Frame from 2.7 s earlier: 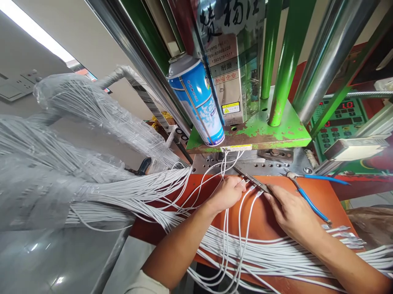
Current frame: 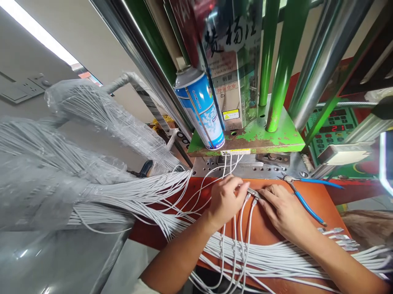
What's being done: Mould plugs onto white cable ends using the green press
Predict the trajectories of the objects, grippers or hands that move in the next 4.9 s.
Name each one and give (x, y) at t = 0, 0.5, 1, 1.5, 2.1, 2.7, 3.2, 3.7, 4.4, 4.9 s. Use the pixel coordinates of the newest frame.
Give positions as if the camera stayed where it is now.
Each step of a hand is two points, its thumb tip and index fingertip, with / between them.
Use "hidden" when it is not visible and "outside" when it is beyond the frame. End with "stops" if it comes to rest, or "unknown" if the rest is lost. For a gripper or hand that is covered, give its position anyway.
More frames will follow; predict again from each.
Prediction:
slim metal jig bar: (255, 194) (250, 192) (252, 193) (252, 193) (252, 193) (252, 193) (252, 193) (243, 190) hidden hidden
slim metal jig bar: hidden hidden hidden hidden (245, 183) (254, 182) (254, 182) (254, 182) (254, 182) hidden
bunch of four white cables: (230, 165) (230, 165) (223, 159) (210, 174) hidden hidden hidden hidden hidden hidden
bunch of four white cables: (238, 220) (239, 217) (239, 217) (239, 217) (239, 217) (239, 217) (239, 217) (241, 208) (239, 169) (240, 174)
white plastic sprue: hidden hidden hidden hidden (264, 186) (318, 204) hidden hidden hidden hidden
left hand: (245, 184)/(243, 189) (241, 165)/(228, 158) (241, 166)/(232, 159) (236, 152)/(236, 152) (246, 221)/(255, 231) (225, 236)/(222, 238) (228, 231)/(233, 219) (260, 247)/(252, 215) (250, 166)/(243, 175) (236, 157)/(240, 146)
right hand: (261, 200)/(257, 196) (263, 198)/(258, 196) (252, 135)/(252, 139) (242, 132)/(245, 126) (269, 175)/(271, 180) (326, 195)/(310, 199) outside (266, 201)/(260, 198) unknown

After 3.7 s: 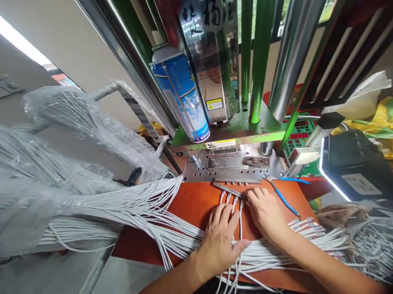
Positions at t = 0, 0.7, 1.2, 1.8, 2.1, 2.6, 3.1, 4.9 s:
bunch of four white cables: (230, 208) (227, 172) (229, 176) (229, 187) (229, 179) stops
left hand: (249, 242)/(241, 213) (236, 169)/(231, 177) (224, 161)/(227, 151) (223, 160)/(225, 154) (219, 165)/(219, 149) (166, 253)/(176, 234) (166, 253)/(175, 232) (275, 258)/(271, 272)

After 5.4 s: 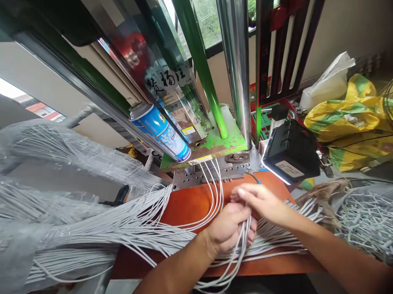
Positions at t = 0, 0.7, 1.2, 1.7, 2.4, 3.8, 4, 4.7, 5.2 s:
slim metal jig bar: hidden hidden (234, 187) (242, 192) (243, 190) (244, 191) stops
bunch of four white cables: (244, 229) (232, 223) (226, 227) (233, 230) (226, 227) (228, 224) (226, 223) (228, 223) (229, 222)
left hand: (251, 205)/(254, 216) (241, 207)/(241, 215) (238, 203)/(236, 206) (252, 204)/(245, 210) (240, 194)/(238, 203) (233, 192)/(231, 200) (236, 192)/(234, 200) (237, 191)/(237, 200) (238, 188)/(237, 198)
right hand: (242, 184)/(236, 188) (235, 190)/(227, 182) (239, 191)/(236, 188) (255, 204)/(257, 207) (256, 200)/(256, 204) (254, 202)/(253, 200) (253, 203)/(253, 202) (253, 205)/(253, 202) (253, 207)/(252, 203)

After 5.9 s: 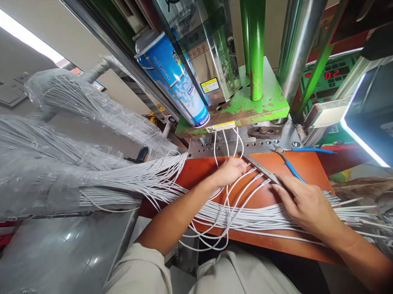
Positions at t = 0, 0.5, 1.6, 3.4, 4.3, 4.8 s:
slim metal jig bar: hidden hidden hidden hidden (243, 156) (258, 159)
bunch of four white cables: (228, 145) (228, 145) (228, 145) (219, 138) (215, 201) (215, 205)
bunch of four white cables: (238, 194) (239, 197) (243, 200) (238, 203) stops
white plastic sprue: hidden hidden hidden hidden (254, 178) (301, 181)
left hand: (248, 165)/(243, 174) (247, 164)/(246, 171) (256, 183)/(256, 183) (219, 120)/(229, 128) (205, 215)/(218, 227) (186, 210)/(198, 217)
right hand: (275, 188)/(273, 184) (274, 186)/(271, 181) (272, 185)/(270, 180) (236, 106)/(241, 103) (268, 157)/(274, 164) (310, 170)/(296, 170)

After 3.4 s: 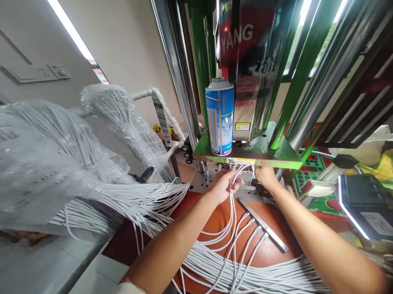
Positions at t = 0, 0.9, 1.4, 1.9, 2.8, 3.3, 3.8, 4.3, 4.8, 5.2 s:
slim metal jig bar: hidden (247, 202) (260, 208) stops
bunch of four white cables: (234, 181) (251, 247) (253, 251) hidden hidden hidden hidden hidden hidden hidden
bunch of four white cables: (244, 243) (244, 243) (244, 243) (251, 244) (233, 190) (228, 205) (234, 189) stops
white plastic sprue: hidden (284, 228) (308, 238) hidden hidden hidden hidden hidden hidden hidden
left hand: (238, 167)/(242, 175) (249, 258)/(247, 277) (233, 249)/(229, 261) (246, 264)/(248, 238) (247, 185)/(241, 195) (235, 179)/(239, 171) (235, 179)/(237, 166) (164, 264)/(174, 244) (159, 262)/(174, 241) (182, 275)/(181, 243)
right hand: (247, 158)/(249, 156) (272, 209)/(275, 216) (315, 230)/(301, 227) (302, 257)/(293, 241) (244, 151)/(245, 148) (240, 181)/(236, 170) (247, 179)/(243, 167) unknown

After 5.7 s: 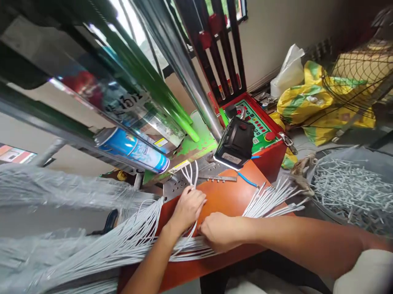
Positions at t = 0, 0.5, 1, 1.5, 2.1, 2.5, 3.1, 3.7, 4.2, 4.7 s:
slim metal jig bar: (218, 179) (218, 179) (218, 179) (218, 179) (218, 179) (215, 178) (213, 186) stops
bunch of four white cables: hidden hidden hidden (214, 258) (216, 234) (206, 207) (208, 210) (205, 213) (201, 215) hidden
left hand: (201, 201)/(205, 199) (184, 212)/(189, 201) (197, 235)/(196, 208) (221, 268)/(229, 273) (222, 210)/(223, 222) (212, 188)/(217, 198) (215, 191)/(218, 200) (207, 195)/(211, 205) (207, 192)/(209, 205) unknown
right hand: (207, 245)/(207, 240) (203, 225)/(203, 227) (202, 217)/(210, 216) (225, 238)/(232, 242) (207, 202)/(205, 197) (231, 184)/(228, 183) (221, 193)/(223, 195) (221, 196)/(217, 193) (219, 196)/(219, 198) (221, 193)/(220, 192)

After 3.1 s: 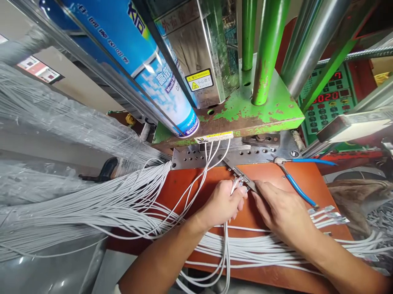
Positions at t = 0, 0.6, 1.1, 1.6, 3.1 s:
bunch of four white cables: (230, 207) (224, 208) (221, 210) hidden (221, 217)
left hand: (247, 187)/(246, 198) (233, 187)/(234, 200) (238, 185)/(233, 201) unknown
right hand: (257, 195)/(256, 196) (257, 199)/(251, 192) (254, 199)/(251, 198) (257, 195)/(251, 190) (253, 197)/(250, 191)

